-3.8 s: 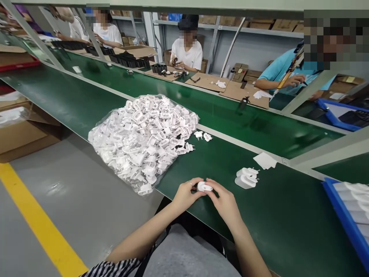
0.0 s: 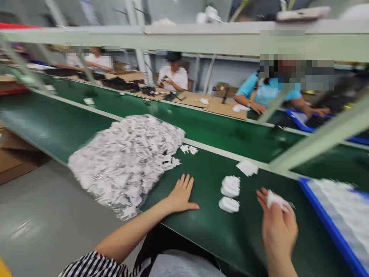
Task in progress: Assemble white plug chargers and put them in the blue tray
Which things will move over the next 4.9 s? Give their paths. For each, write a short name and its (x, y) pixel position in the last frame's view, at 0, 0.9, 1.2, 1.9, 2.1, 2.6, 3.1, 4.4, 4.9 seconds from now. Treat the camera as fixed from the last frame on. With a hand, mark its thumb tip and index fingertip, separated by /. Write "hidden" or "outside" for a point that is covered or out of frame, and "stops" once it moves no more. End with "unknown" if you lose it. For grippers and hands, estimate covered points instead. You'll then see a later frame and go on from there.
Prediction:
blue plastic tray: (340, 223) (340, 223) (340, 223) outside outside hidden (315, 211) stops
bunch of white chargers: (231, 186) (236, 198) (232, 200) (254, 204) (296, 209) outside outside outside hidden
white charger body: (229, 205) (232, 209) (229, 209) (250, 213) (290, 221) outside hidden hidden hidden
white two-pin plug cap: (229, 202) (232, 207) (230, 207) (251, 210) (290, 216) outside hidden hidden hidden
white two-pin plug cap: (278, 202) (244, 187) outside outside outside outside hidden outside outside
left hand: (199, 210)/(193, 179) (236, 215)/(232, 182) (232, 215)/(228, 181) (253, 220)/(248, 182) (296, 232)/(281, 179) outside outside (260, 254)/(264, 231) (195, 237)/(201, 215)
right hand: (272, 203)/(271, 198) (245, 185)/(243, 184) outside outside outside outside outside outside unknown

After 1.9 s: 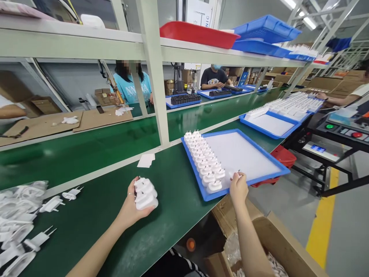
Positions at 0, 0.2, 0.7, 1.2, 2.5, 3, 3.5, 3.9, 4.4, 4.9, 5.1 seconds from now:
blue plastic tray: (234, 160) (234, 171) (239, 174) (141, 177) stops
bunch of white chargers: (145, 192) (158, 174) (212, 158) (224, 136) (204, 144) hidden hidden hidden hidden hidden hidden
white charger body: (148, 202) (161, 184) (215, 169) hidden hidden hidden hidden hidden hidden hidden hidden
white two-pin plug cap: (147, 199) (160, 181) (214, 166) hidden hidden hidden hidden hidden hidden hidden hidden
white two-pin plug cap: (235, 176) (218, 187) (235, 160) hidden (232, 190) (187, 202) (132, 217) (84, 216) (108, 182) (99, 190) (102, 192)
left hand: (152, 204)/(138, 178) (166, 188)/(149, 159) (218, 179)/(203, 138) (223, 146)/(221, 128) (170, 220)/(170, 198) outside/(109, 260) (115, 276)/(108, 248) outside (99, 188)/(86, 189) (81, 193)/(92, 188) (88, 191)/(94, 186)
right hand: (235, 173)/(235, 174) (220, 186)/(220, 185) (231, 161)/(234, 160) (229, 133)/(224, 130) (229, 186)/(224, 184) unknown

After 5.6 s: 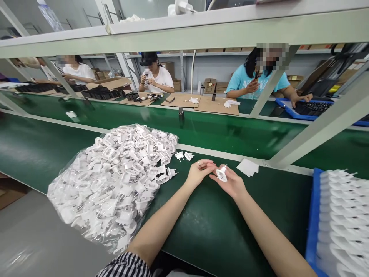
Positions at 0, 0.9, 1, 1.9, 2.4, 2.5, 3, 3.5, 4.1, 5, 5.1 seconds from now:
white two-pin plug cap: (221, 174) (206, 182) (196, 186) (191, 181) stops
left hand: (215, 168)/(214, 163) (187, 157)/(179, 131) (163, 149)/(160, 136) (43, 161)/(58, 162) (85, 138)/(95, 143) (88, 138)/(95, 142) (101, 130)/(109, 126) (178, 198)/(181, 185) (200, 232)/(203, 226) (222, 238)/(222, 229) (226, 250)/(227, 235)
right hand: (226, 170)/(223, 168) (205, 186)/(207, 182) (194, 189)/(194, 184) (142, 13)/(145, 17) (137, 16)/(141, 22) (138, 23)/(139, 26) (115, 34)/(115, 28) (192, 210)/(192, 193) (221, 251)/(221, 216) (250, 266)/(216, 198) (252, 273)/(214, 201)

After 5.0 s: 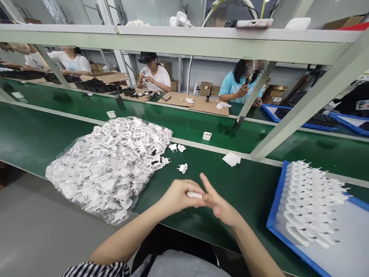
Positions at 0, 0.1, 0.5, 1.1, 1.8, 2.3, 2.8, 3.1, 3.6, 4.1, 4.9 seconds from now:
white two-pin plug cap: (183, 168) (183, 168) (183, 168) (183, 168) (183, 168) (183, 168) (183, 168) (183, 168) (190, 173) (186, 190) (185, 190)
white charger body: (207, 136) (207, 136) (207, 136) (226, 139) (186, 193) stops
left hand: (204, 201)/(205, 196) (206, 209)/(208, 201) (207, 206)/(207, 202) (227, 139)/(225, 133) (184, 204)/(187, 191) (187, 236)/(185, 230) (184, 233)/(188, 212) (166, 187)/(167, 183) (184, 200)/(182, 185) (186, 195)/(185, 187) (185, 195)/(183, 187)
right hand: (219, 210)/(201, 174) (220, 214)/(200, 177) (222, 221)/(198, 183) (252, 186)/(242, 175) (197, 231)/(183, 225) outside/(163, 256) (176, 267)/(163, 250) (186, 155)/(186, 156) (190, 176)/(187, 172) (187, 192)/(183, 183) (187, 195)/(183, 190)

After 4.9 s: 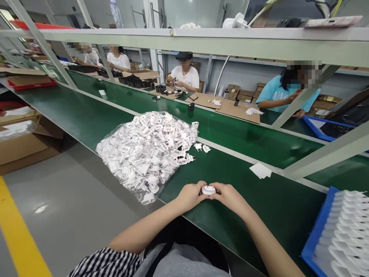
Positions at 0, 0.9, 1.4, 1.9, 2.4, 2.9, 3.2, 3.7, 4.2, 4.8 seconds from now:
white two-pin plug cap: (209, 189) (202, 174) (199, 169) stops
white charger body: (209, 192) (201, 178) (198, 172) stops
white charger body: (195, 125) (195, 125) (195, 125) (224, 131) (222, 193) (219, 196) (220, 196) (220, 196) (206, 186) (206, 186)
white two-pin plug cap: (189, 158) (190, 158) (221, 155) (247, 157) (234, 181) (220, 193) (219, 193) (220, 193) (207, 183) (207, 183)
white two-pin plug cap: hidden hidden hidden hidden (191, 158) (191, 158) (191, 158) (191, 158) (193, 156) (236, 171)
left hand: (209, 194)/(207, 186) (187, 165)/(190, 160) (215, 156)/(216, 154) (225, 133)/(223, 130) (218, 200)/(221, 193) (217, 199)/(216, 189) (217, 200)/(213, 195) (219, 203)/(214, 195) (192, 157)/(193, 155) (203, 169)/(201, 149)
right hand: (211, 194)/(207, 188) (204, 180)/(204, 177) (223, 155)/(217, 151) (248, 157)/(245, 158) (233, 185)/(232, 182) (221, 196)/(216, 189) (223, 199)/(219, 200) (224, 198)/(219, 198) (216, 185)/(214, 174) (238, 168)/(235, 166)

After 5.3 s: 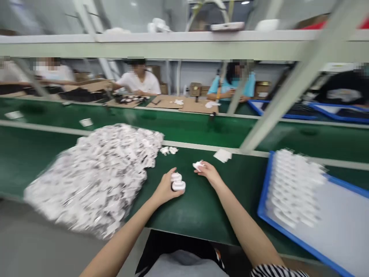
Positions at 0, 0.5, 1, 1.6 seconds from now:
white two-pin plug cap: (176, 176) (246, 172) outside (313, 234)
white charger body: (176, 178) (245, 175) outside (311, 237)
white charger body: (179, 186) (248, 186) outside (316, 249)
white two-pin plug cap: (179, 184) (250, 182) outside (319, 245)
white two-pin plug cap: (198, 165) (324, 200) outside (350, 243)
left hand: (181, 192)/(175, 169) (250, 195)/(252, 172) (358, 246)/outside (305, 244)/(315, 223)
right hand: (196, 166)/(198, 164) (335, 201)/(321, 196) outside (357, 240)/(341, 235)

